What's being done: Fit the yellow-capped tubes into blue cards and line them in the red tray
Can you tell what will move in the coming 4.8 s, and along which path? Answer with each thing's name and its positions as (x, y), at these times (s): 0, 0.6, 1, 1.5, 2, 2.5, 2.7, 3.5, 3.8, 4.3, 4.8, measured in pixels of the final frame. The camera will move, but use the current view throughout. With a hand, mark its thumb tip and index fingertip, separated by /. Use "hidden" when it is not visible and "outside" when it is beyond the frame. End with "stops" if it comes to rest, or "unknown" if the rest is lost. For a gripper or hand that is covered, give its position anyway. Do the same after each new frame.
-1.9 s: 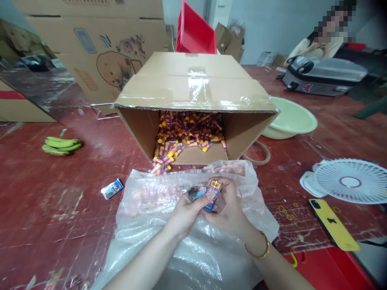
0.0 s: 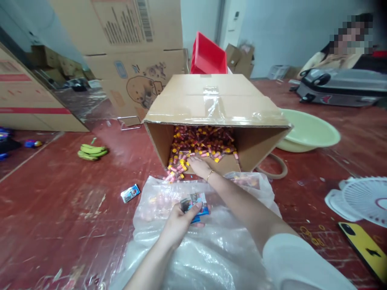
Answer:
stack of blue cards: (195, 205) (205, 204) (207, 209) (213, 203) (212, 202) (210, 204) (215, 209) (209, 202) (198, 209) (192, 204) (207, 207)
yellow-capped tube: hidden (225, 179) (219, 192) (226, 206) (226, 205) (228, 206) (234, 211) hidden hidden hidden hidden
yellow-capped tube: hidden hidden hidden hidden hidden hidden hidden hidden hidden (202, 169) (230, 184)
left hand: (204, 202)/(206, 203) (221, 209)/(213, 210) (220, 203)/(222, 205) (230, 197)/(231, 198) (231, 199)/(231, 201) (231, 208)/(231, 204) (233, 209)/(232, 208) (227, 203)/(217, 198) (214, 206)/(210, 208) (203, 199)/(205, 199) (221, 207)/(218, 212)
right hand: (186, 164)/(186, 162) (226, 187)/(227, 176) (219, 196)/(222, 187) (213, 224)/(225, 197) (212, 224)/(225, 198) (217, 225)/(229, 198) (236, 212)/(239, 206) outside (228, 187)/(223, 183) (202, 173)/(199, 171) (233, 188)/(237, 183)

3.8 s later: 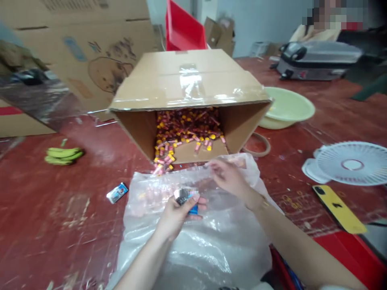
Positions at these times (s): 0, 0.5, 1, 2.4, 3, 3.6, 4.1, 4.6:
stack of blue cards: (187, 200) (179, 196) (195, 196) (199, 192) (200, 192) (214, 193) (212, 192) (193, 196)
yellow-capped tube: hidden (189, 159) (215, 170) (214, 191) (216, 190) (348, 259) hidden hidden
left hand: (201, 195)/(199, 196) (189, 189)/(193, 189) (209, 194)/(206, 199) (216, 187)/(219, 188) (220, 190)/(219, 186) (226, 191)/(220, 185) (228, 189)/(219, 184) (205, 191)/(204, 190)
right hand: (216, 173)/(211, 169) (189, 163)/(186, 161) (218, 173)/(221, 168) (205, 210)/(214, 184) (206, 214)/(217, 183) (349, 247)/(357, 257) outside unknown

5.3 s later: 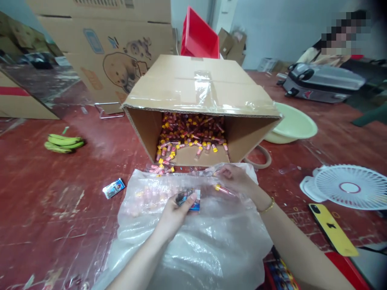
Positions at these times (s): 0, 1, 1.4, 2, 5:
stack of blue cards: (189, 200) (195, 205) (201, 199) (199, 201) (189, 205)
yellow-capped tube: (224, 190) (212, 188) (212, 200) (216, 200) hidden
pile of yellow-capped tubes: (190, 135) (190, 135) (190, 135) (190, 135) (187, 150)
left hand: (199, 194)/(198, 197) (215, 208)/(212, 204) (221, 199)/(218, 201) (219, 205)/(217, 200) (198, 200)/(200, 198)
right hand: (219, 177)/(220, 177) (213, 193)/(218, 185) (200, 222)/(211, 193) (203, 221)/(216, 193) (190, 162)/(190, 152)

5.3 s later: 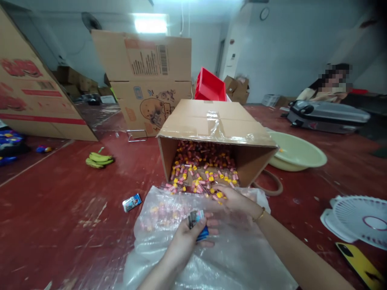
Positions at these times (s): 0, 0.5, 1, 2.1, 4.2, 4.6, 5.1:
stack of blue cards: (198, 224) (208, 222) (209, 220) (213, 211) (209, 215) (216, 217) (213, 217)
yellow-capped tube: (218, 195) (235, 199) (230, 200) (227, 221) hidden hidden hidden
yellow-capped tube: hidden hidden hidden hidden hidden (237, 190) (225, 212)
left hand: (208, 218)/(210, 216) (221, 220)/(219, 221) (227, 227)/(217, 230) (229, 210)/(229, 209) (221, 215)/(216, 215) (230, 223)/(224, 222) (227, 212)/(227, 212)
right hand: (218, 198)/(210, 187) (236, 201)/(238, 191) (231, 206)/(235, 200) (215, 237)/(227, 212) (222, 182)/(223, 183) (239, 192)/(245, 188) (226, 216)/(226, 205)

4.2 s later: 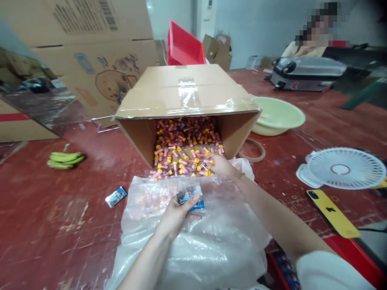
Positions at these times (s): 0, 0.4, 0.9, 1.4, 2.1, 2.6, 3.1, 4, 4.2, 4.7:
stack of blue cards: (190, 198) (197, 199) (194, 200) (197, 192) (199, 193) (206, 201) (210, 200) (189, 197) (190, 197) (195, 201)
yellow-capped tube: hidden (215, 168) (205, 193) (211, 195) (214, 195) outside hidden hidden hidden hidden
left hand: (201, 196)/(199, 196) (211, 202)/(206, 201) (207, 193)/(209, 190) (215, 188)/(217, 190) (218, 195)/(217, 190) (218, 199)/(214, 188) (220, 199)/(219, 191) (200, 193)/(200, 194) (201, 196)/(199, 196) (209, 208)/(199, 206)
right hand: (204, 160)/(205, 160) (217, 170)/(223, 165) (205, 197)/(206, 185) (202, 217)/(210, 189) (211, 208)/(217, 193) outside unknown

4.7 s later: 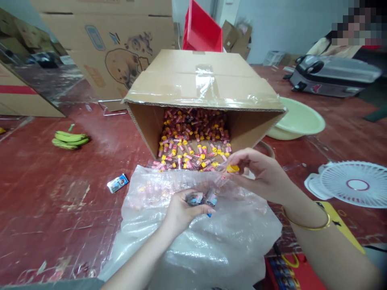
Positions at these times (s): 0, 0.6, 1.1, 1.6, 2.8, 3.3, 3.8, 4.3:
stack of blue cards: (201, 199) (203, 201) (203, 192) (205, 195) (220, 209) (203, 204) (205, 200) (205, 202)
yellow-capped tube: (227, 173) (220, 181) (217, 196) (222, 197) outside hidden hidden hidden
left hand: (216, 209)/(205, 205) (218, 210)/(209, 208) (221, 188)/(221, 187) (227, 198)/(221, 186) (234, 207)/(228, 202) (219, 205)/(214, 205) (217, 199)/(215, 197) (220, 200)/(216, 205)
right hand: (230, 176)/(232, 167) (219, 181)/(222, 178) (207, 221)/(216, 186) (209, 212)/(222, 189) outside (235, 178)/(233, 175) (217, 171)/(216, 168) (229, 168)/(228, 162)

